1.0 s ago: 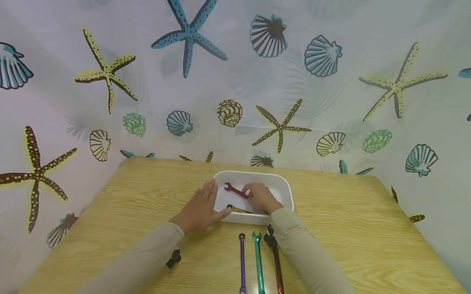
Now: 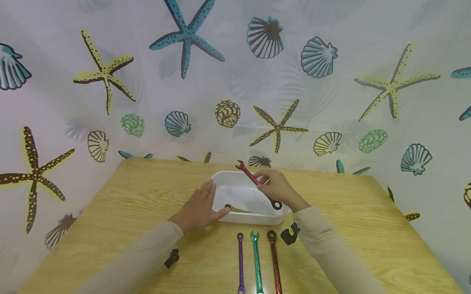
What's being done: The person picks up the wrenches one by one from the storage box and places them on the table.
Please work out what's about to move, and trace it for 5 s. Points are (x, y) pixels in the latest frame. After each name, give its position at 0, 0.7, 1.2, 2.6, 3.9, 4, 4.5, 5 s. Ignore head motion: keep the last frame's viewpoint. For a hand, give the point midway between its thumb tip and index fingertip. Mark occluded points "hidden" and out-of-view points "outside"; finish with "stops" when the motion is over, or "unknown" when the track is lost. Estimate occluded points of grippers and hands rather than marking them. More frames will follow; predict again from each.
red combination wrench: (259, 185) (276, 203) (289, 227) (298, 263) (297, 264) (297, 264) (297, 270) (297, 270)
right hand: (256, 181) (272, 198) (284, 219) (294, 256) (294, 258) (294, 258) (290, 240) (277, 212)

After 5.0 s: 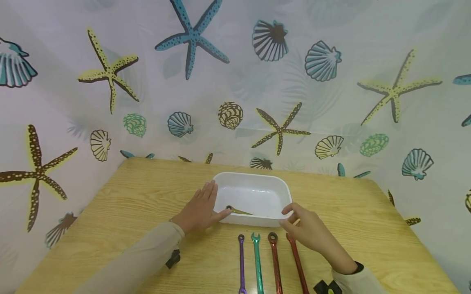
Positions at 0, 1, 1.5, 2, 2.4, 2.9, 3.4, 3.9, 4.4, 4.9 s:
gold combination wrench: (247, 213) (247, 213) (247, 213) (247, 213) (248, 213) (249, 211) (249, 210) (249, 204) (255, 201) (267, 202)
right hand: (279, 214) (245, 204) (243, 208) (242, 209) (243, 208) (244, 207) (244, 205) (242, 197) (246, 191) (258, 190)

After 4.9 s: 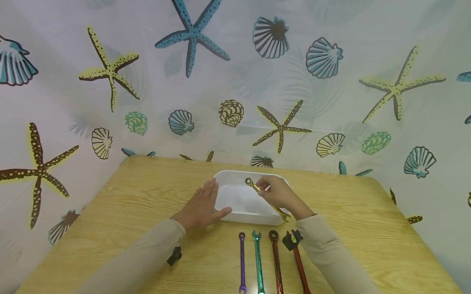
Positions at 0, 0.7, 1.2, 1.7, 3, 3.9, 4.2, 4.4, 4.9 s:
gold combination wrench: (268, 200) (296, 224) (314, 252) (315, 263) (315, 263) (316, 263) (316, 263) (317, 273) (317, 273)
right hand: (258, 188) (287, 206) (305, 231) (308, 243) (308, 245) (308, 245) (308, 244) (307, 241) (287, 222)

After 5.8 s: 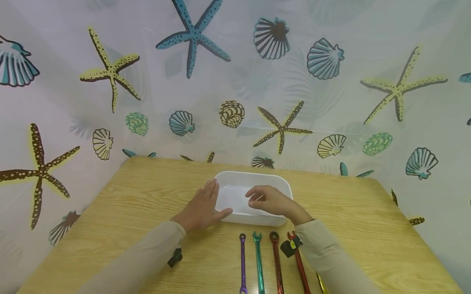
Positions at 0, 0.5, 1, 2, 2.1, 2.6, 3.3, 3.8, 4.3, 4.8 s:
silver open-end wrench: hidden hidden hidden (248, 213) (248, 212) (250, 208) (251, 207) (255, 198) (267, 196) (293, 203)
right hand: (248, 199) (248, 207) (250, 211) (249, 210) (250, 210) (249, 208) (250, 203) (252, 193) (264, 189) (289, 197)

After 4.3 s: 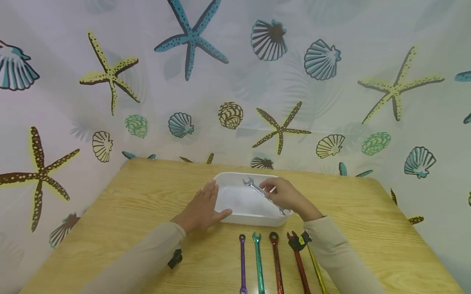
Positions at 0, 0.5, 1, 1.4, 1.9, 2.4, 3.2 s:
silver open-end wrench: (266, 196) (292, 203) (312, 227) (325, 244) (333, 257) (334, 261) (335, 262)
right hand: (263, 190) (288, 197) (307, 219) (319, 234) (326, 244) (327, 248) (329, 251)

